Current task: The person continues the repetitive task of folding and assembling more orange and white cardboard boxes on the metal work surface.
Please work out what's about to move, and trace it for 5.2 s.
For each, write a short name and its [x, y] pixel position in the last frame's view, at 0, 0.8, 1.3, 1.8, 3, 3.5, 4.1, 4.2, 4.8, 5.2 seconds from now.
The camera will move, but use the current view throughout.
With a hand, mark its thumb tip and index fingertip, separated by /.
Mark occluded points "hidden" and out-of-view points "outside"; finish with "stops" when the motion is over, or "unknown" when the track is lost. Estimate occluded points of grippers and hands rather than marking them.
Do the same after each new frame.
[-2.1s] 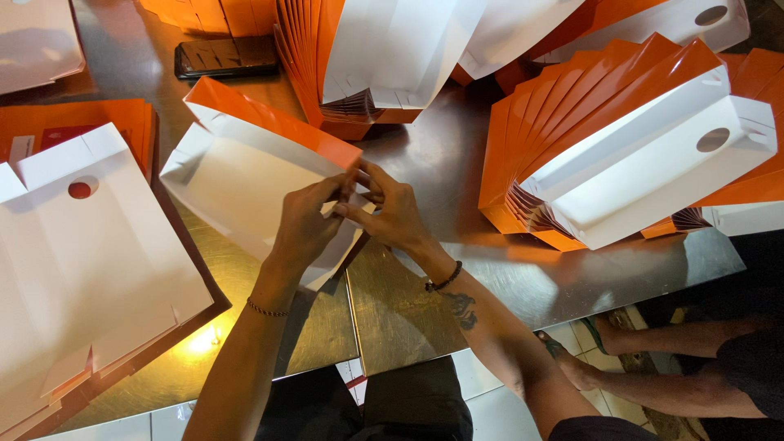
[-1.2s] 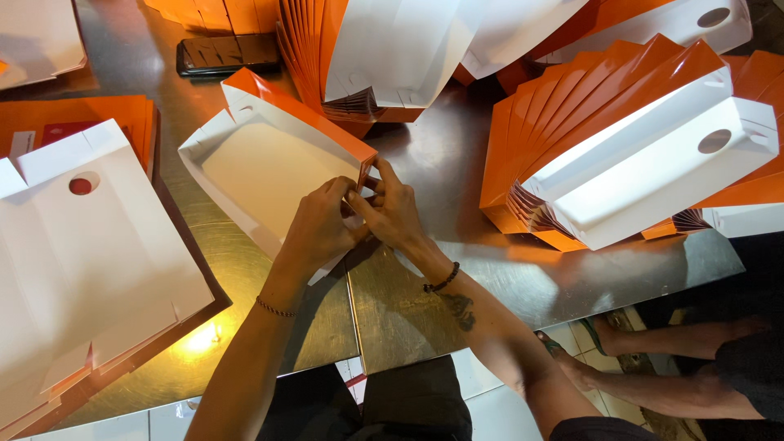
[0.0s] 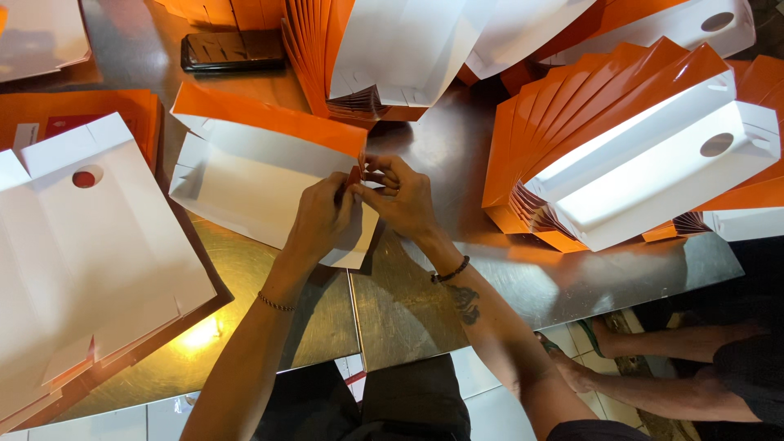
orange and white cardboard box: [270, 174] [265, 179] [312, 177] [328, 191] [302, 176] [276, 175] [279, 176] [278, 174] [277, 135] [291, 115]
left hand: [351, 192]/[354, 193] [350, 181]/[348, 189] [358, 184]/[360, 181] [323, 192]/[322, 191] [365, 189]/[372, 183] [351, 193]/[354, 195] [350, 194]/[353, 201] [351, 194]/[351, 203] [361, 177]/[361, 173] [346, 178]/[343, 182]
right hand: [355, 190]/[369, 173] [357, 188]/[359, 179] [369, 191]/[370, 178] [354, 194]/[354, 175] [377, 197]/[374, 194] [358, 202]/[358, 202] [358, 204]/[357, 202] [358, 205]/[361, 199] [353, 216]/[371, 147] [345, 215]/[348, 176]

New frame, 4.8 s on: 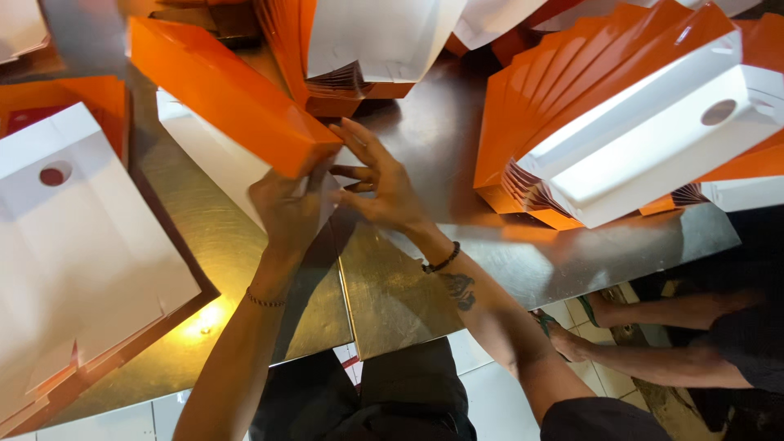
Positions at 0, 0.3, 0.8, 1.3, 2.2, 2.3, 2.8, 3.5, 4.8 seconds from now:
orange and white cardboard box: [235, 116] [254, 93] [281, 67] [305, 57] [283, 79] [283, 78] [270, 82] [247, 104] [310, 106]
left hand: [334, 161]/[334, 156] [320, 162]/[317, 166] [352, 210]/[360, 167] [324, 155]/[330, 153] [347, 170]/[344, 165] [348, 170]/[344, 166] [351, 174]/[336, 166] [348, 182]/[343, 168] [351, 201]/[328, 167]
right hand: [331, 204]/[346, 126] [324, 202]/[324, 159] [354, 169]/[368, 141] [348, 181]/[372, 139] [346, 172]/[346, 168] [350, 169]/[353, 168] [348, 167]/[349, 165] [348, 185]/[351, 177] [344, 182]/[369, 121]

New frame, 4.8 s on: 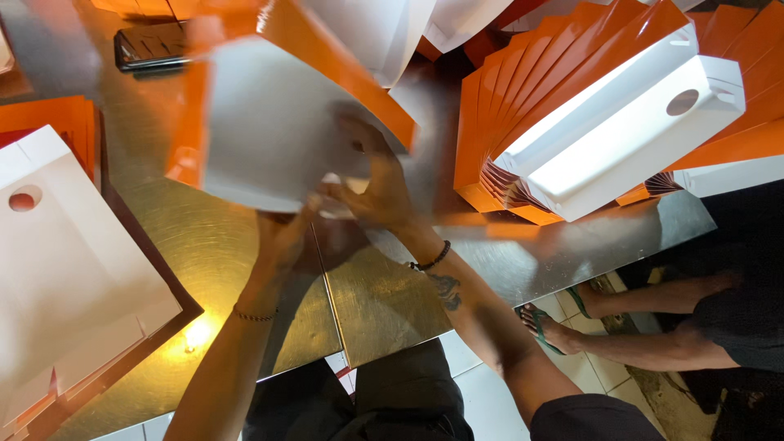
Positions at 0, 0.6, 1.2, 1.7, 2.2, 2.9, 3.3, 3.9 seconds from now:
orange and white cardboard box: [282, 116] [380, 155] [396, 197] [223, 130] [354, 87] [392, 18] [362, 15] [360, 18]
orange and white cardboard box: [64, 272] [64, 272] [64, 272] [64, 272] [64, 272] [64, 272] [64, 272] [47, 270]
left hand: [331, 208]/[306, 177] [304, 200]/[315, 158] [362, 217]/[375, 208] [292, 204]/[303, 164] [292, 174]/[260, 131] [347, 201]/[304, 138] [340, 224]/[319, 178] [182, 283]/[108, 313]
right hand: [322, 190]/[343, 128] [377, 158]/[399, 173] [367, 167]/[355, 175] [322, 247]/[298, 211] [355, 191]/[361, 202] [323, 79]/[291, 56] [331, 121]/[301, 90] [315, 191]/[307, 178]

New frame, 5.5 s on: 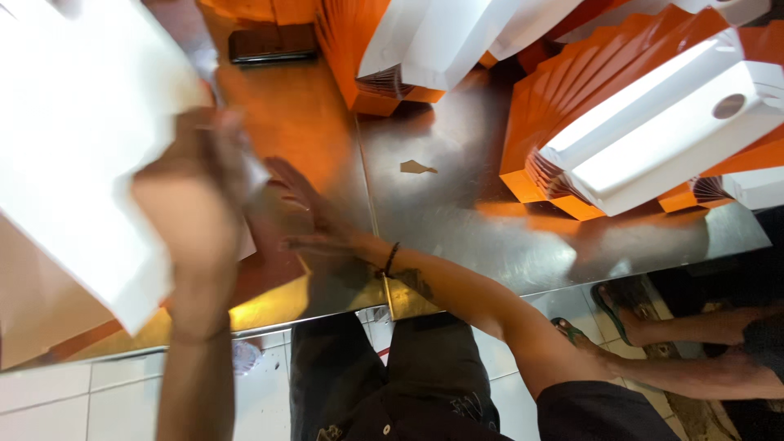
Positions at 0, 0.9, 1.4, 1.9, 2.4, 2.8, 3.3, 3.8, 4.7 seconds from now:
orange and white cardboard box: [86, 147] [300, 159] [289, 163] [296, 163] [289, 165] [292, 169] [308, 148] [311, 128] [288, 142]
left hand: [225, 127]/[222, 140] [368, 155]/[376, 155] [363, 146]/[371, 146] [387, 158]/[393, 135] [384, 154]/[387, 146] [391, 167]/[391, 164] [398, 181]/[399, 169] [389, 163]/[388, 151] [357, 160]/[370, 159]
right hand: [278, 253]/[274, 170] [407, 149]/[393, 136] [400, 146]/[399, 150] [401, 148]/[398, 162] [394, 159]/[398, 158] [380, 176]/[399, 165] [401, 149]/[408, 125] [373, 178]/[376, 154] [398, 155]/[399, 157]

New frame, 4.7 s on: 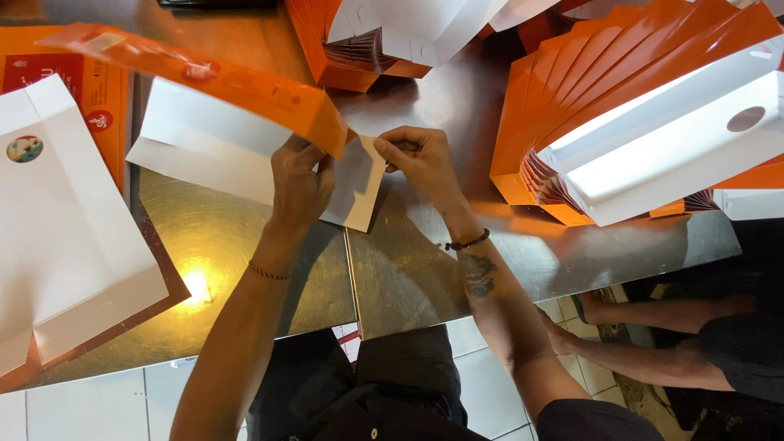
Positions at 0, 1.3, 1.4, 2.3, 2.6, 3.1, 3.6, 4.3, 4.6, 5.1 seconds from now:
orange and white cardboard box: [233, 129] [184, 159] [190, 165] [245, 94] [257, 105] [229, 157] [232, 133] [290, 63] [440, 29] [244, 97]
left hand: [325, 151]/[342, 151] [318, 153]/[329, 142] [319, 151]/[331, 141] [361, 167]/[375, 153] [359, 160]/[347, 148] [358, 179]/[350, 157] [369, 172]/[359, 158] [378, 196]/[391, 154] [379, 170]/[382, 152] [357, 156]/[359, 152]
right hand: [376, 146]/[377, 147] [393, 139]/[378, 140] [397, 137]/[380, 137] [380, 138]/[373, 144] [371, 148]/[370, 153] [364, 167]/[368, 164] [360, 161]/[373, 144] [389, 159]/[409, 101] [444, 137]/[451, 113] [378, 159]/[402, 103]

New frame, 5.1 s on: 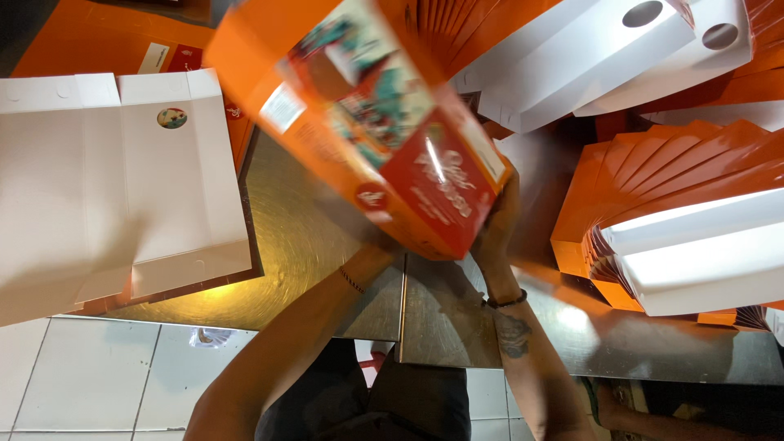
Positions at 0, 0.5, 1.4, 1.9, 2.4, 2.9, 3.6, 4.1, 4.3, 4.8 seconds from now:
orange and white cardboard box: [368, 123] [384, 103] [387, 109] [365, 117] [359, 125] [370, 100] [376, 100] [415, 129] [396, 62] [371, 150]
left hand: [444, 192]/[445, 189] [451, 189]/[452, 191] [457, 195]/[455, 184] [453, 195]/[451, 192] [435, 200]/[438, 181] [436, 192]/[444, 191] [433, 198]/[436, 185] [384, 167]/[386, 164] [452, 186]/[450, 176] [451, 205]/[449, 187]
right hand: [464, 199]/[496, 158] [481, 186]/[480, 193] [472, 183]/[462, 191] [460, 188]/[453, 196] [465, 190]/[461, 201] [451, 195]/[451, 206] [454, 189]/[471, 181] [482, 204]/[506, 156] [431, 235]/[458, 162] [437, 208]/[455, 160]

